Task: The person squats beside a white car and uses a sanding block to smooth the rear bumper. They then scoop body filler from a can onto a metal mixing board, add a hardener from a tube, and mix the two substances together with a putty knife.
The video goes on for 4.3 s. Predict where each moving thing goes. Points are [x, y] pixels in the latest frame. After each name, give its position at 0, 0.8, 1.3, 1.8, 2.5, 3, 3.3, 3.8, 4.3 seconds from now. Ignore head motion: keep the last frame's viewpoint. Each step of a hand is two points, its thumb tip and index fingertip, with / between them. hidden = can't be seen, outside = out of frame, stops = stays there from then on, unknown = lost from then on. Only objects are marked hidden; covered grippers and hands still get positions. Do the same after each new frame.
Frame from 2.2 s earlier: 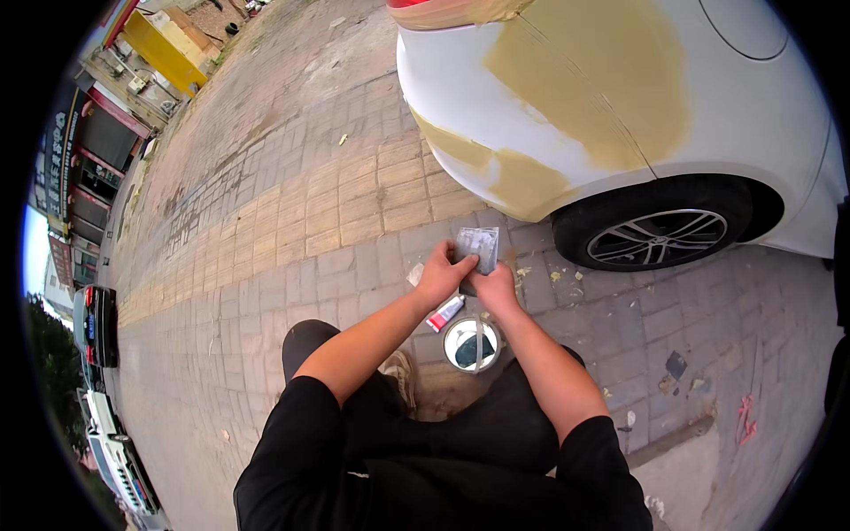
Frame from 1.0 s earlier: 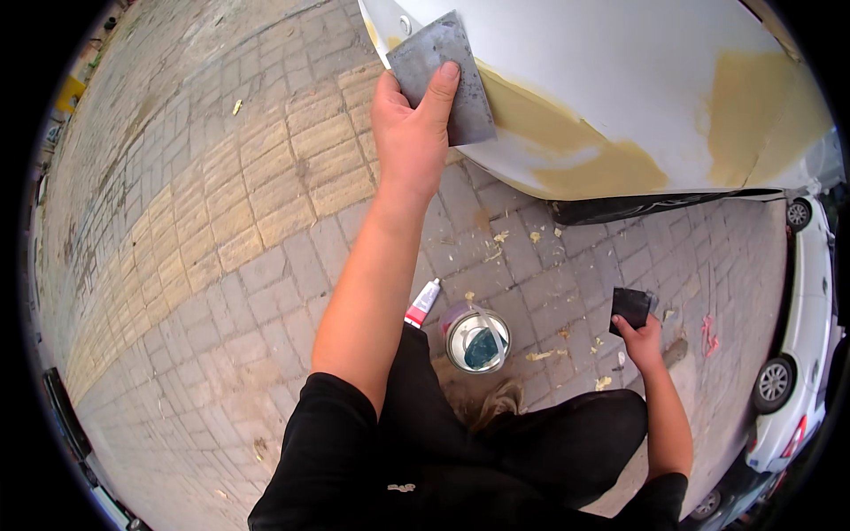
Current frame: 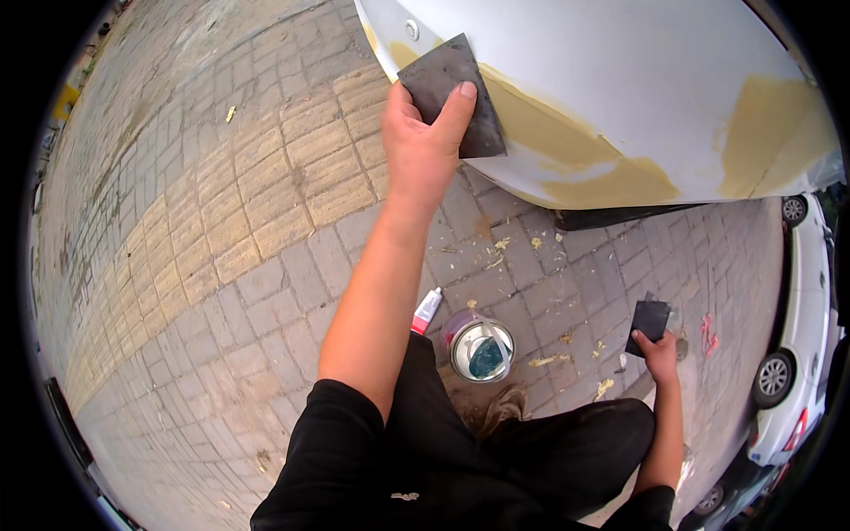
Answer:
small worn metal scraper: [454, 97] [450, 93] [546, 143] [477, 96] [478, 95] [494, 107] [449, 100] [470, 97] [468, 92]
stacked dark gray metal scraper plates: [647, 328] [646, 325] [634, 310] [638, 317] [635, 311] [646, 297] [628, 285] stops
left hand: [469, 85]/[448, 69] [472, 82]/[447, 66] [536, 158]/[526, 130] [497, 93]/[471, 74] [504, 91]/[474, 66] [519, 99]/[490, 75] [475, 88]/[446, 62] [498, 88]/[467, 63] [492, 79]/[461, 57]
right hand: [635, 332]/[638, 330] [635, 331]/[637, 327] [622, 317]/[625, 314] [624, 323]/[627, 319] [620, 319]/[623, 314] [629, 306]/[633, 300] [614, 295]/[617, 288] [622, 298]/[625, 291] [621, 297]/[624, 290]

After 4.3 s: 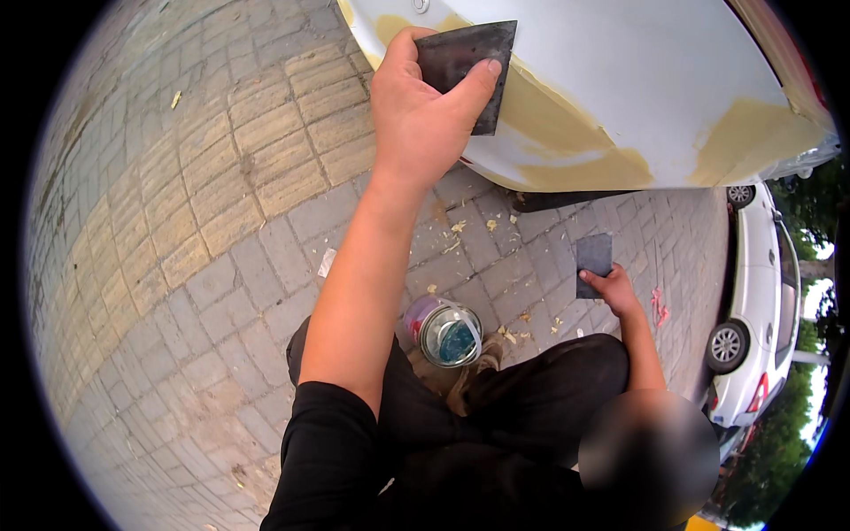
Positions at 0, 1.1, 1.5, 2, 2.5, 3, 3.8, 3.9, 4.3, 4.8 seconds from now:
small worn metal scraper: [469, 73] [492, 84] [526, 105] [536, 117] [514, 91] [524, 115] [569, 118] [573, 121] [595, 152] [554, 119]
stacked dark gray metal scraper plates: [594, 265] [589, 269] [587, 267] [588, 271] [587, 272] [587, 272] [580, 262] [575, 260] stops
left hand: [499, 64]/[464, 38] [523, 93]/[491, 63] [542, 117]/[517, 94] [553, 125]/[527, 104] [544, 98]/[514, 79] [545, 128]/[523, 103] [578, 124]/[562, 109] [580, 126]/[567, 112] [582, 157]/[583, 148] [568, 130]/[550, 111]
right hand: [582, 274]/[583, 268] [579, 277]/[581, 272] [575, 275]/[578, 269] [577, 279]/[580, 275] [577, 281]/[581, 276] [577, 279]/[581, 273] [569, 269]/[572, 268] stops

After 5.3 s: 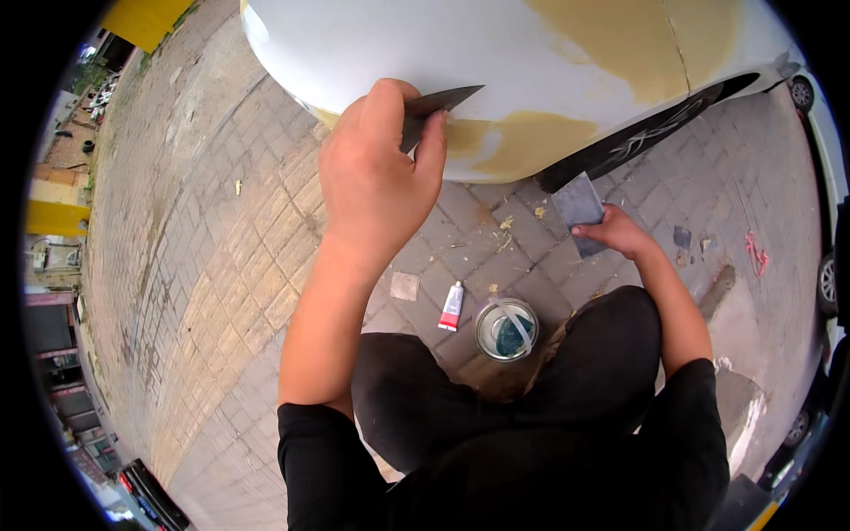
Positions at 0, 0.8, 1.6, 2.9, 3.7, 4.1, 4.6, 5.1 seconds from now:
small worn metal scraper: [434, 106] [456, 116] [395, 111] [407, 119] [396, 137] [445, 145] [500, 215] [477, 292]
stacked dark gray metal scraper plates: [582, 214] [539, 219] [542, 223] [550, 228] [562, 230] stops
left hand: [437, 119]/[415, 110] [439, 120]/[430, 110] [425, 112]/[392, 106] [437, 125]/[410, 117] [416, 125]/[382, 122] [467, 140]/[436, 131] [506, 226]/[489, 213] [477, 305]/[467, 291]
right hand: [575, 232]/[575, 224] [533, 242]/[530, 226] [540, 249]/[535, 231] [545, 253]/[540, 238] [557, 257]/[553, 242] stops

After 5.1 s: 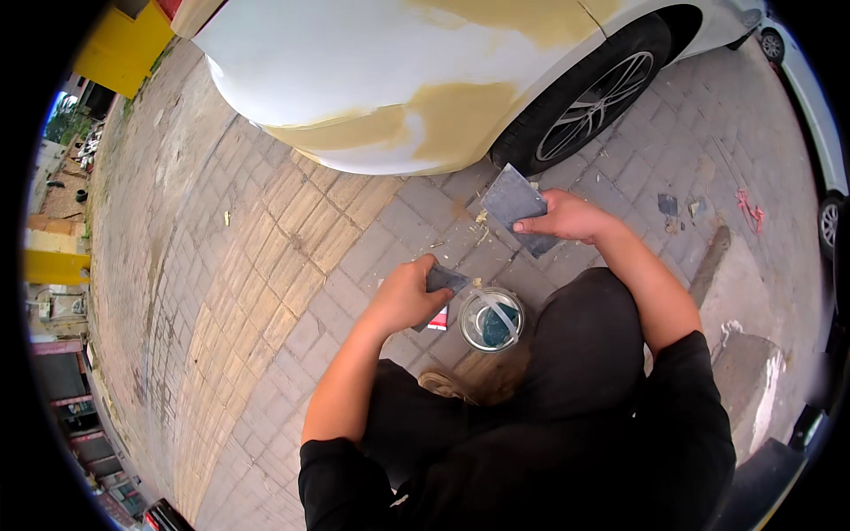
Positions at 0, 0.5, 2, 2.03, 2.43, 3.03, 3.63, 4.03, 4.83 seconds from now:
small worn metal scraper: [445, 280] [416, 284] [440, 282] [436, 282] [411, 279] [387, 299] [383, 302] [390, 306] [359, 313]
stacked dark gray metal scraper plates: [521, 210] [497, 203] [500, 221] [502, 221] [509, 217] [520, 215] [522, 202] [527, 212] [506, 195]
left hand: [447, 293]/[435, 281] [420, 264]/[423, 260] [437, 270]/[444, 269] [430, 269]/[439, 269] [397, 263]/[409, 261] [375, 268]/[385, 271] [372, 275]/[379, 282] [385, 278]/[391, 274] [351, 288]/[353, 294]
right hand: [518, 230]/[515, 219] [492, 214]/[496, 177] [502, 224]/[488, 226] [504, 224]/[491, 226] [511, 222]/[504, 224] [521, 215]/[517, 218] [519, 200]/[514, 200] [521, 208]/[516, 207] [501, 173]/[494, 170]

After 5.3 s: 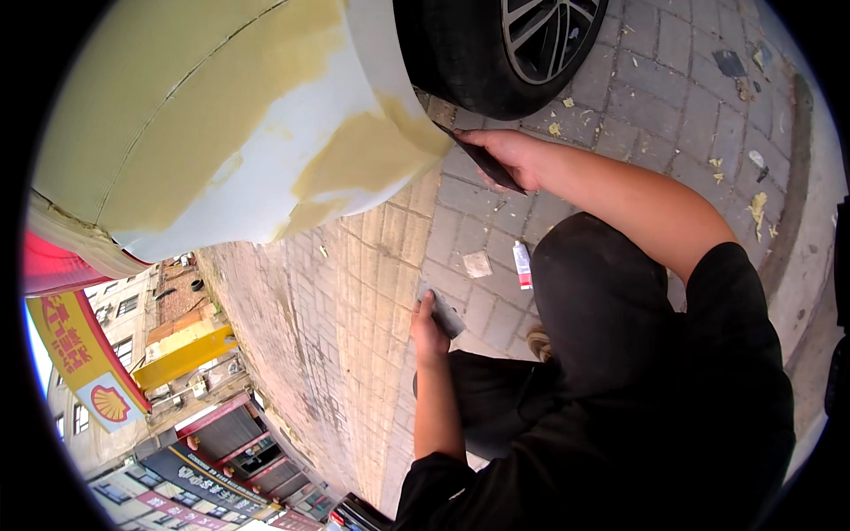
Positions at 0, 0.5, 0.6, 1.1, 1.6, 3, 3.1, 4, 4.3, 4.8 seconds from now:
small worn metal scraper: [444, 313] [450, 306] [450, 306] [451, 304] [453, 302] [461, 224] [476, 216] [445, 249] [442, 280] [507, 305]
stacked dark gray metal scraper plates: [481, 159] [468, 162] [462, 167] [462, 174] [468, 181] [743, 370] [742, 375] [566, 248] [509, 227] [521, 230]
left hand: [426, 293]/[433, 296] [435, 288]/[440, 285] [436, 288]/[440, 284] [439, 286]/[443, 281] [439, 283]/[444, 280] [444, 207]/[448, 208] [460, 196]/[464, 196] [429, 241]/[431, 233] [429, 268]/[430, 257] [591, 324]/[582, 315]
right hand: [455, 132]/[458, 151] [437, 109]/[441, 145] [439, 115]/[429, 146] [431, 100]/[444, 146] [443, 119]/[451, 167] [747, 347]/[752, 330] [737, 352]/[746, 337] [561, 246]/[560, 185] [506, 223]/[502, 177] [529, 223]/[528, 174]

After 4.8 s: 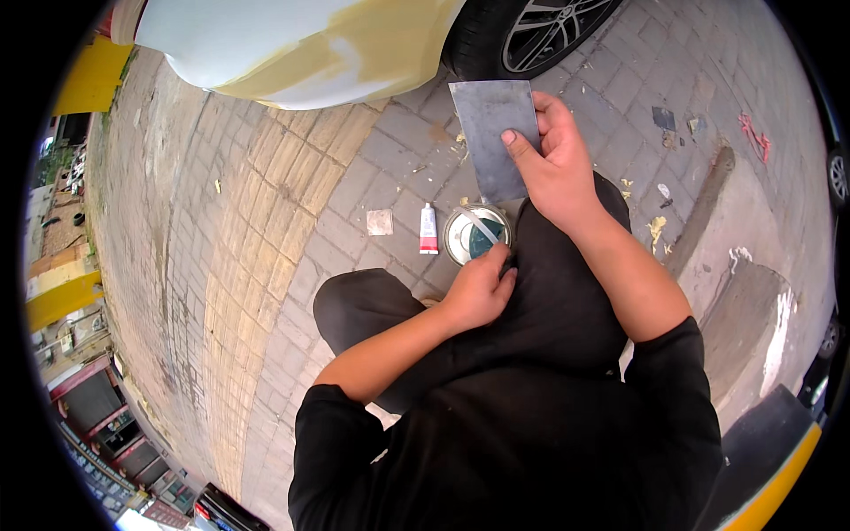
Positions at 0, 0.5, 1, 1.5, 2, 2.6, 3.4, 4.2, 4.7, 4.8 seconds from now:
small worn metal scraper: [440, 228] [507, 265] [440, 188] [462, 174] [489, 156] [464, 162] [474, 163] [493, 164] [481, 167] [478, 172]
stacked dark gray metal scraper plates: [498, 137] [535, 119] [528, 138] [507, 180] [513, 168] [490, 172] [507, 170] [527, 165] [509, 161] [506, 162]
round metal can lid with teal patch: [475, 235] [475, 235] [475, 235] [475, 235] [475, 235] [475, 235] hidden [467, 206] [420, 191] [399, 198]
left hand: [512, 269]/[504, 258] [510, 244]/[505, 237] [423, 175]/[425, 168] [423, 145]/[454, 134] [496, 220]/[499, 200] [450, 227]/[437, 216] [485, 238]/[463, 189] [476, 244]/[459, 185] [442, 199]/[400, 174] [422, 197]/[380, 188]
right hand: [510, 129]/[519, 96] [545, 113]/[554, 85] [538, 120]/[526, 109] [515, 157]/[501, 156] [528, 140]/[513, 140] [500, 148]/[488, 149] [520, 144]/[509, 140] [539, 142]/[526, 137] [523, 144]/[508, 131] [519, 146]/[506, 134]

